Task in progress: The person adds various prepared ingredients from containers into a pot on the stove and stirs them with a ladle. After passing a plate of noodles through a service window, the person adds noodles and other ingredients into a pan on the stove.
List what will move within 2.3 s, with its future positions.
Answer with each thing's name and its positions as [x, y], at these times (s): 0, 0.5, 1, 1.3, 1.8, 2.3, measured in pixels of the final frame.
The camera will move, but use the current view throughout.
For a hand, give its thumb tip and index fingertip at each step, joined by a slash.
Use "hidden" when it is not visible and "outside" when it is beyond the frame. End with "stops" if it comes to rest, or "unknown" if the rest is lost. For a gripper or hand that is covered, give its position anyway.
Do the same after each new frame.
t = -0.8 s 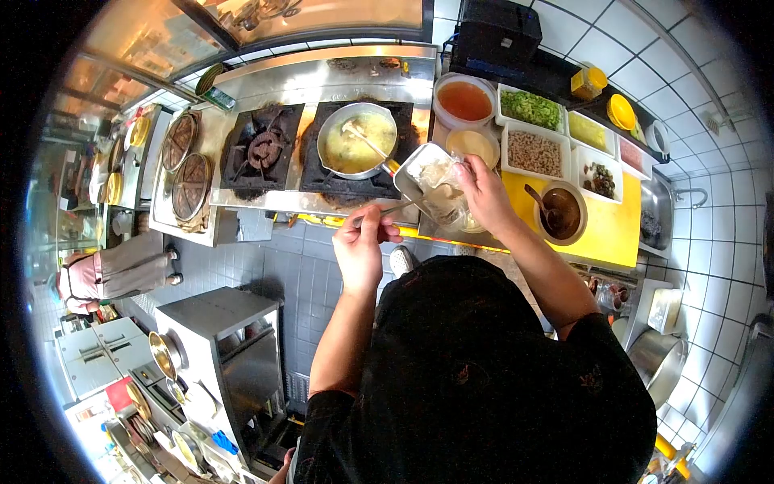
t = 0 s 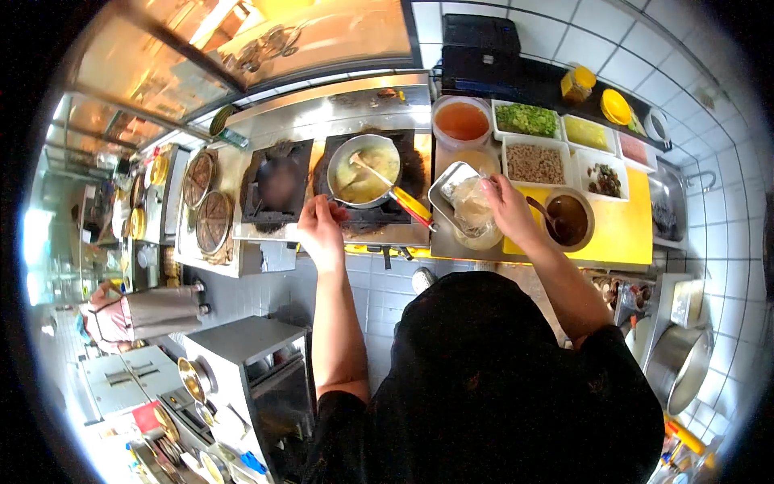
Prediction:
metal container with plastic bag liner: [463, 200] [474, 195] [512, 210] [524, 164] [546, 87] [546, 78]
small metal spoon: [342, 192] [459, 205] [482, 231] [505, 204] [557, 112] [564, 91]
left hand: [322, 197]/[331, 198] [435, 203]/[438, 204] [483, 200]/[479, 177] [489, 182]/[482, 164] [538, 102]/[522, 96] [520, 148]/[502, 128]
right hand: [484, 182]/[488, 182] [494, 178]/[494, 179] [515, 187]/[508, 187] [539, 183]/[542, 164] [593, 192]/[598, 174] [601, 234]/[610, 221]

